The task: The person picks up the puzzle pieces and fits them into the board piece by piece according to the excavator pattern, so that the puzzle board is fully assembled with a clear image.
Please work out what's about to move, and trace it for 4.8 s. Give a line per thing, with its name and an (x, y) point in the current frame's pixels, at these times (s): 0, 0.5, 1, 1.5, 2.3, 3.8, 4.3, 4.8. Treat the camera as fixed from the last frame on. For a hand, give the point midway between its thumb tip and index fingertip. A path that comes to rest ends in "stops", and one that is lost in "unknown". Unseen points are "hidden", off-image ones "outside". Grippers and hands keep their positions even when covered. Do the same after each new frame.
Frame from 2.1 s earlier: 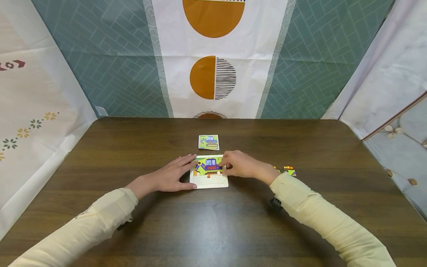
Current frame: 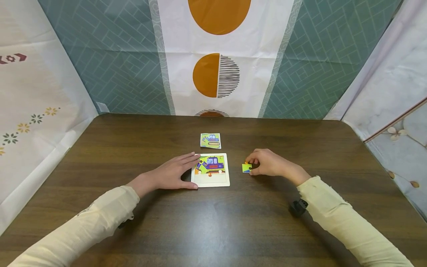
green puzzle piece with blue corner: (247, 168) (238, 167) (222, 170) (206, 175) (199, 177) stops
right hand: (246, 169) (237, 168) (220, 171) (205, 176) (199, 179) stops

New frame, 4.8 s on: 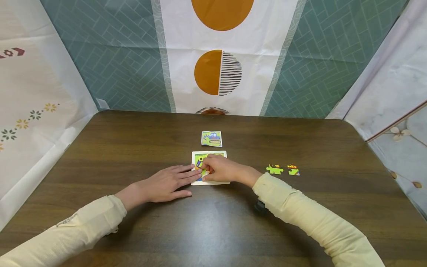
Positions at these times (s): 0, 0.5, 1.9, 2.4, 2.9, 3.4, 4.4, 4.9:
green puzzle piece with side tabs and orange stripe: (274, 170) (274, 170) (274, 170) (274, 170) (274, 170) (276, 169) (275, 167) (265, 167)
right hand: (201, 176) (201, 177) (226, 159) (250, 157) (269, 163) (274, 169) (272, 170) (262, 169)

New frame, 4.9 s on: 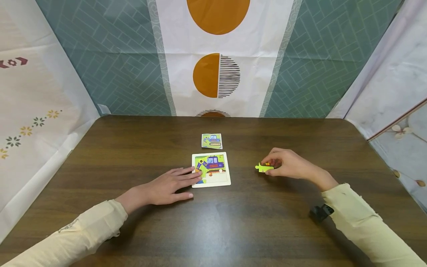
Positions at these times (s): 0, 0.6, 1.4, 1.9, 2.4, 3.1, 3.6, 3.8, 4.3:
green puzzle piece with side tabs and orange stripe: (264, 168) (245, 166) (226, 174) (215, 177) (211, 178) stops
right hand: (262, 170) (244, 169) (223, 176) (212, 180) stops

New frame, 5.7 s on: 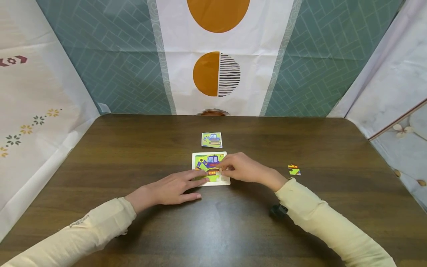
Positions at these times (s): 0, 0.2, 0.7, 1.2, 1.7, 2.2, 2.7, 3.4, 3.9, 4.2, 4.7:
green puzzle piece with orange stripe and purple corner: (294, 170) (294, 170) (294, 170) (294, 170) (294, 170) (294, 170) (293, 169) (295, 169) (287, 168) (274, 167) (253, 168)
right hand: (217, 172) (226, 165) (246, 153) (268, 153) (283, 162) (292, 168) (291, 170) (292, 170) (284, 169) (272, 168) (251, 168)

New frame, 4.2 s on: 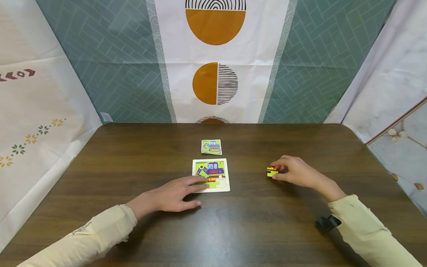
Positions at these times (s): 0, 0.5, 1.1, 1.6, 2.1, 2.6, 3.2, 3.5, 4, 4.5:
green puzzle piece with orange stripe and purple corner: (272, 171) (251, 172) (234, 175) (225, 180) (221, 181) stops
left hand: (202, 196) (202, 196) (203, 195) (203, 195) (203, 195) (204, 195) (213, 194) stops
right hand: (271, 173) (249, 173) (231, 176) (222, 180) (218, 183) stops

